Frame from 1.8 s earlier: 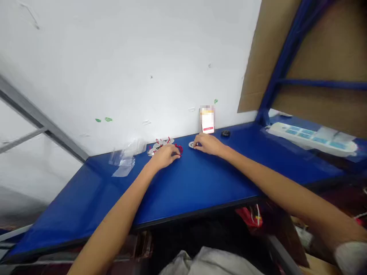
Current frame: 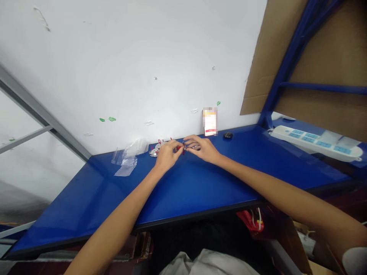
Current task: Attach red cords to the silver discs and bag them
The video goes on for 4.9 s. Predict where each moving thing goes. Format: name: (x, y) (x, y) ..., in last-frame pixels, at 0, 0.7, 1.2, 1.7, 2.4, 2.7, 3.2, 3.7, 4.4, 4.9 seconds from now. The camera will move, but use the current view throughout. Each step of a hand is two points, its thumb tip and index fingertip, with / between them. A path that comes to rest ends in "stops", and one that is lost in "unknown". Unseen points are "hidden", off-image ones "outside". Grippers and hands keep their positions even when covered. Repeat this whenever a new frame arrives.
silver disc: (185, 146) (184, 149) (183, 150) (190, 152) (160, 150) (157, 150) hidden hidden hidden hidden
red cord loop: (183, 147) (184, 147) (184, 149) (187, 149) (161, 143) (158, 143) hidden hidden hidden hidden
left hand: (183, 148)/(185, 149) (184, 147)/(184, 150) (186, 150)/(183, 150) (189, 151)/(189, 149) (163, 141)/(163, 142) (157, 142)/(158, 142) (158, 143)/(158, 144) (176, 149)/(182, 147) (175, 150)/(180, 149) (177, 150)/(178, 151)
right hand: (187, 150)/(184, 142) (186, 150)/(184, 148) (187, 149)/(185, 150) (190, 149)/(189, 150) (196, 145)/(194, 145) (197, 145)/(195, 146) (198, 145)/(196, 146) (199, 148)/(196, 149) (197, 145)/(196, 146) (196, 143)/(193, 144)

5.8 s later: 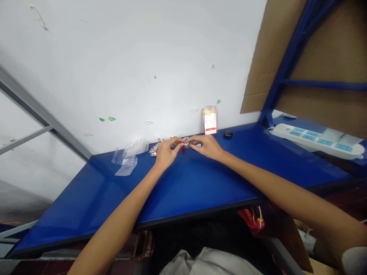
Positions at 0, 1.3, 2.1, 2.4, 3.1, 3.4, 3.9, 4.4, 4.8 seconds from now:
silver disc: (186, 142) (185, 145) (182, 145) (183, 144) (184, 146) (189, 153) (179, 151) (157, 148) hidden
red cord loop: (182, 143) (183, 146) (182, 144) (183, 143) (186, 147) (187, 150) (176, 147) (159, 142) hidden
left hand: (183, 144)/(185, 143) (187, 147)/(185, 145) (183, 148)/(184, 146) (186, 146)/(184, 145) (181, 143)/(182, 141) (190, 151)/(189, 152) (180, 147)/(180, 148) (160, 140)/(159, 141) (162, 143)/(163, 143)
right hand: (191, 146)/(185, 143) (189, 148)/(184, 143) (187, 147)/(183, 146) (187, 146)/(182, 145) (189, 148)/(188, 147) (189, 149)/(188, 150) (193, 145)/(191, 146) (197, 145)/(195, 146) (198, 145)/(195, 145)

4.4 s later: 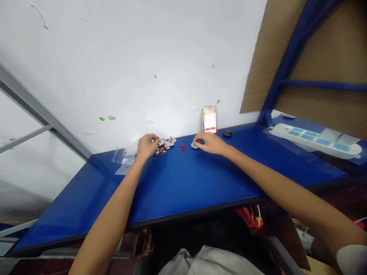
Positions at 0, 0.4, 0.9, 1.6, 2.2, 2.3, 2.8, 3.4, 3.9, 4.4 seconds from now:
silver disc: (194, 145) (194, 145) (194, 145) (192, 140) (190, 142) (191, 140) (188, 143) stops
left hand: (160, 140)/(159, 140) (162, 142)/(163, 142) (179, 150)/(185, 150) (175, 144)/(181, 144) (179, 144)/(181, 145) (179, 144)/(182, 143) (181, 145)/(180, 141) (181, 142)/(178, 143) (184, 145)/(185, 143) (184, 147)/(185, 146)
right hand: (197, 144)/(195, 146) (197, 144)/(195, 145) (198, 148)/(196, 148) (195, 141)/(193, 141) (195, 142)/(192, 142) (195, 142)/(190, 141) (194, 144)/(188, 143) (194, 145)/(188, 144) stops

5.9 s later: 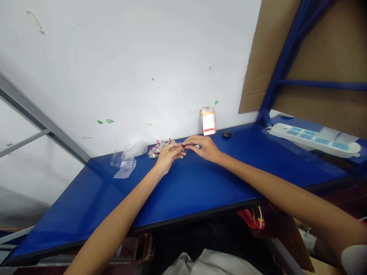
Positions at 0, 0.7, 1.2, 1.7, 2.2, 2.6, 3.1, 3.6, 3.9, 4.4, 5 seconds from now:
silver disc: (183, 147) (188, 153) (173, 146) hidden hidden hidden hidden hidden hidden hidden hidden
red cord loop: (182, 146) (186, 150) (170, 142) hidden hidden hidden hidden hidden hidden hidden hidden
silver disc: hidden hidden (197, 146) (197, 146) (193, 146) (192, 147) (189, 143) (185, 144) stops
left hand: (184, 148)/(183, 148) (189, 151)/(188, 152) (173, 143)/(173, 145) (164, 141)/(165, 140) (177, 149)/(181, 147) (178, 151)/(180, 152) (179, 147)/(181, 147) (183, 147)/(184, 146) (183, 147)/(184, 146) (182, 149)/(182, 149) (182, 151)/(183, 150)
right hand: (187, 147)/(182, 146) (189, 148)/(184, 150) (191, 147)/(189, 147) (192, 148)/(191, 150) (196, 149)/(193, 150) (196, 151)/(195, 150) (193, 145)/(191, 144) (190, 147)/(184, 146) (190, 147)/(183, 143) (188, 150)/(182, 145) (188, 151)/(181, 143)

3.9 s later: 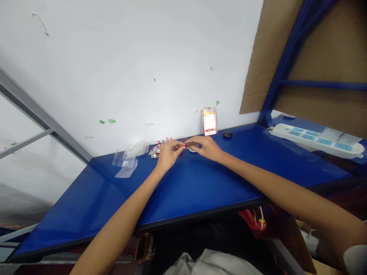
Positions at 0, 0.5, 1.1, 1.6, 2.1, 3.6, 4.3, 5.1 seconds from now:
red cord loop: (181, 154) hidden hidden hidden hidden (181, 153) (177, 143) (186, 147)
left hand: (184, 147)/(185, 146) (183, 149)/(183, 149) (184, 151)/(185, 150) (186, 148)/(185, 148) (186, 148)/(186, 148) (180, 151)/(180, 151) (179, 142)/(178, 145) (185, 149)/(186, 149)
right hand: (192, 147)/(184, 143) (189, 150)/(183, 145) (190, 151)/(183, 143) (189, 149)/(182, 144) (190, 146)/(186, 147) (197, 150)/(194, 150) (197, 147)/(191, 146) (187, 147)/(189, 143)

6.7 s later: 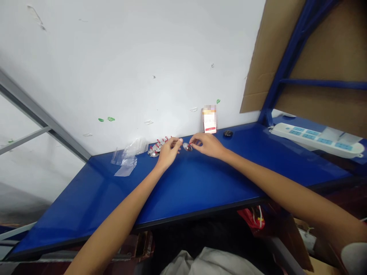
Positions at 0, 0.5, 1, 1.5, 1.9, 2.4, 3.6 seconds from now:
silver disc: (186, 147) (194, 152) (191, 152) (192, 151) (189, 151) (161, 147) hidden
red cord loop: (189, 146) (196, 151) (188, 147) (190, 147) (186, 147) (160, 141) (157, 142)
left hand: (184, 141)/(183, 143) (186, 151)/(188, 149) (190, 150)/(190, 149) (192, 149)/(192, 151) (189, 147)/(188, 150) (160, 140)/(161, 141) (158, 146)/(158, 147)

